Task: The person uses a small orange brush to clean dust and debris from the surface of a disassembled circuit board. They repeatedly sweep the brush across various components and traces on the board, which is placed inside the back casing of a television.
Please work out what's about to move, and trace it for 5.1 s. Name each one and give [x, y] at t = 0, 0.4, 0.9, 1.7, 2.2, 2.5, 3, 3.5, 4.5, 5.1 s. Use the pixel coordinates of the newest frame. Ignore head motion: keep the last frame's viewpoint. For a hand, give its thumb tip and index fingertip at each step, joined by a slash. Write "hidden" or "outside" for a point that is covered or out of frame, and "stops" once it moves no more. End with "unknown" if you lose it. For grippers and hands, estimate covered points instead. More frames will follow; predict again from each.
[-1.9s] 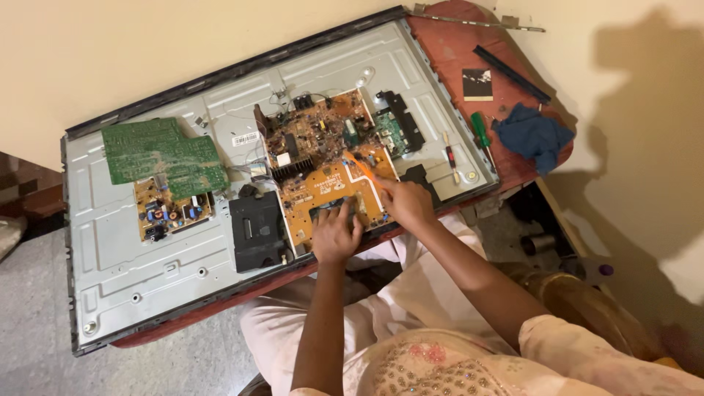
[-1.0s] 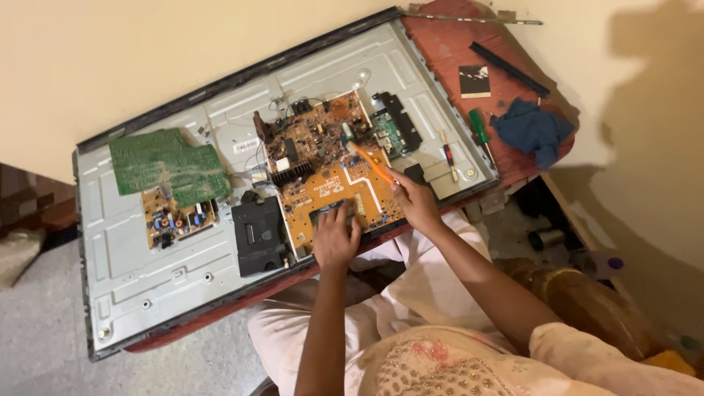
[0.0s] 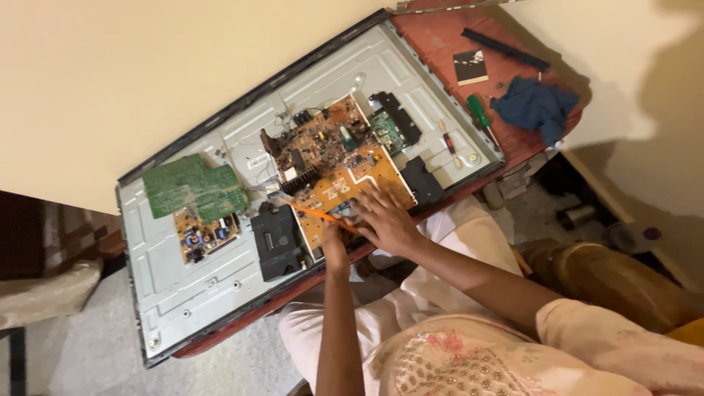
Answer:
small orange brush: [319, 213] [322, 195] [305, 198] [290, 222] [318, 211] [281, 232] [293, 227] [354, 193] [280, 164] [280, 162]
left hand: [331, 220]/[341, 217] [331, 215]/[334, 203] [308, 221]/[310, 210] [289, 239]/[288, 237] [311, 229]/[308, 231] [276, 256]/[273, 248] [293, 245]/[290, 237] [345, 219]/[345, 206] [272, 170]/[274, 169] [285, 181]/[285, 183]
right hand: [359, 229]/[353, 200] [380, 242]/[362, 226] [375, 240]/[358, 227] [373, 239]/[356, 227] [371, 239]/[353, 228] [370, 239]/[353, 227] [369, 242]/[353, 228] [373, 239]/[358, 228] [368, 236]/[353, 226] [368, 237]/[352, 228]

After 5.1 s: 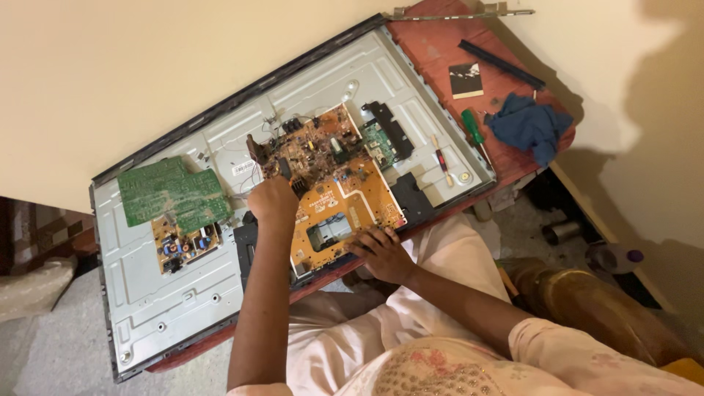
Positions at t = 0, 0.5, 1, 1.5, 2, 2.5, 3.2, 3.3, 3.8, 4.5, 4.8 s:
small orange brush: [276, 172] [291, 185] [288, 184] [289, 171] [286, 173] [286, 176] [258, 176] [259, 173] [265, 175] [266, 191] [269, 183]
left hand: [281, 192]/[280, 193] [288, 196]/[290, 189] [278, 189]/[282, 180] [290, 186]/[288, 183] [285, 191]/[279, 175] [286, 195]/[279, 181] [251, 187]/[252, 183] [251, 186]/[253, 179] [256, 191]/[259, 185] [258, 201]/[263, 195] [261, 192]/[265, 188]

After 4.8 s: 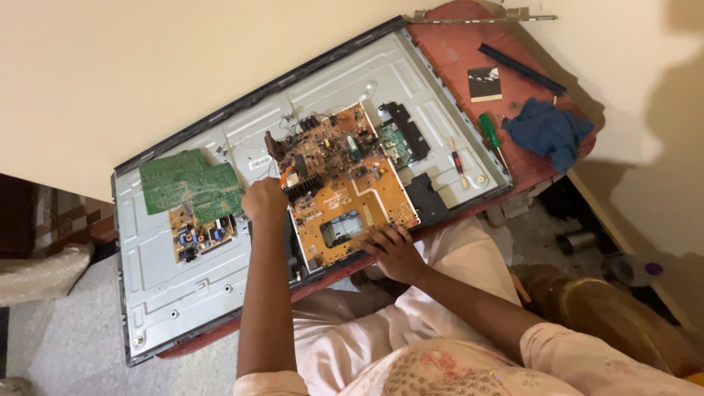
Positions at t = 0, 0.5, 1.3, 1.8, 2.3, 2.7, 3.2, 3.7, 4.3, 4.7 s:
small orange brush: [283, 181] [279, 181] [270, 218] [294, 193] [306, 197] [305, 204] [288, 207] [295, 232] [294, 212] [296, 213]
left hand: [274, 190]/[278, 186] [279, 204]/[279, 190] [269, 237]/[266, 224] [296, 226]/[290, 202] [312, 233]/[299, 205] [316, 240]/[299, 216] [294, 256]/[281, 222] [300, 267]/[293, 242] [302, 256]/[292, 223] [309, 256]/[295, 223]

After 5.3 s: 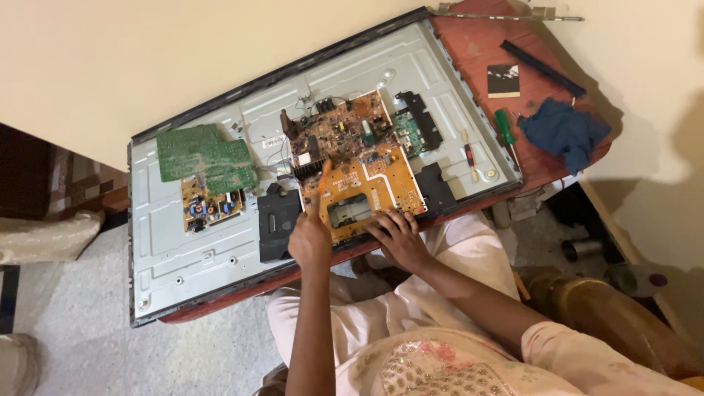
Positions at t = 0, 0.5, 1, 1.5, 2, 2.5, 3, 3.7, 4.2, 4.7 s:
small orange brush: [320, 186] [316, 180] [322, 185] [321, 186] [323, 192] [361, 192] [331, 194] [325, 195] [343, 203] [308, 226]
left hand: [315, 221]/[314, 194] [310, 219]/[310, 190] [323, 224]/[318, 198] [325, 226]/[318, 197] [325, 221]/[318, 201] [363, 228]/[354, 199] [328, 226]/[326, 201] [324, 217]/[321, 198] [346, 228]/[344, 200] [311, 263]/[306, 234]

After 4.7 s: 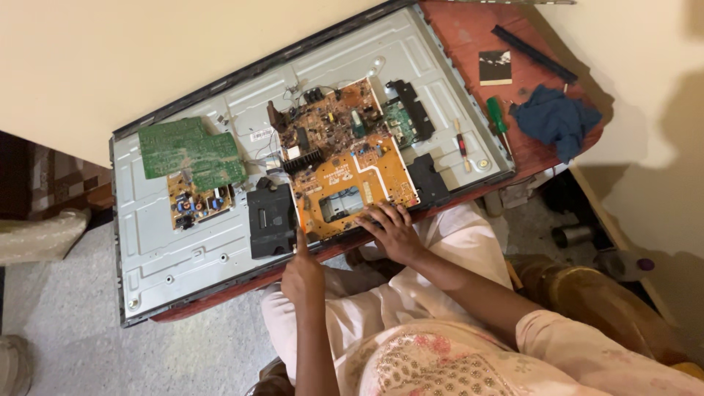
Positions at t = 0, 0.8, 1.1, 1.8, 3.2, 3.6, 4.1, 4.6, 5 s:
small orange brush: [301, 223] [307, 242] [303, 218] [314, 218] [336, 172] [345, 152] [342, 140] [349, 145] [353, 170]
left hand: [305, 260]/[300, 231] [311, 278]/[303, 248] [306, 260]/[299, 228] [316, 253]/[312, 224] [329, 205]/[322, 175] [345, 181]/[339, 155] [343, 162]/[338, 142] [351, 177]/[343, 150] [360, 200]/[347, 173]

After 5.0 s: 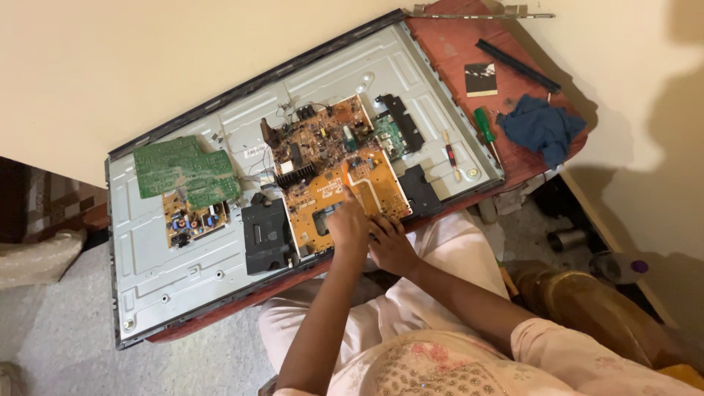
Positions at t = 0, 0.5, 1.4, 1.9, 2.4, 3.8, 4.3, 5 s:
small orange brush: [345, 183] [344, 215] [320, 160] [321, 183] [323, 200] [293, 224] [352, 196] [339, 204]
left hand: [353, 211]/[339, 185] [339, 243]/[338, 217] [328, 184]/[314, 167] [328, 209]/[315, 187] [327, 230]/[318, 203] [295, 246]/[290, 223] [353, 228]/[347, 201] [339, 241]/[335, 212]
right hand: [369, 247]/[365, 234] [370, 247]/[355, 231] [369, 243]/[354, 230] [367, 244]/[354, 231] [369, 246]/[353, 232] [369, 245]/[350, 233] [369, 248]/[361, 235] [367, 247]/[354, 233]

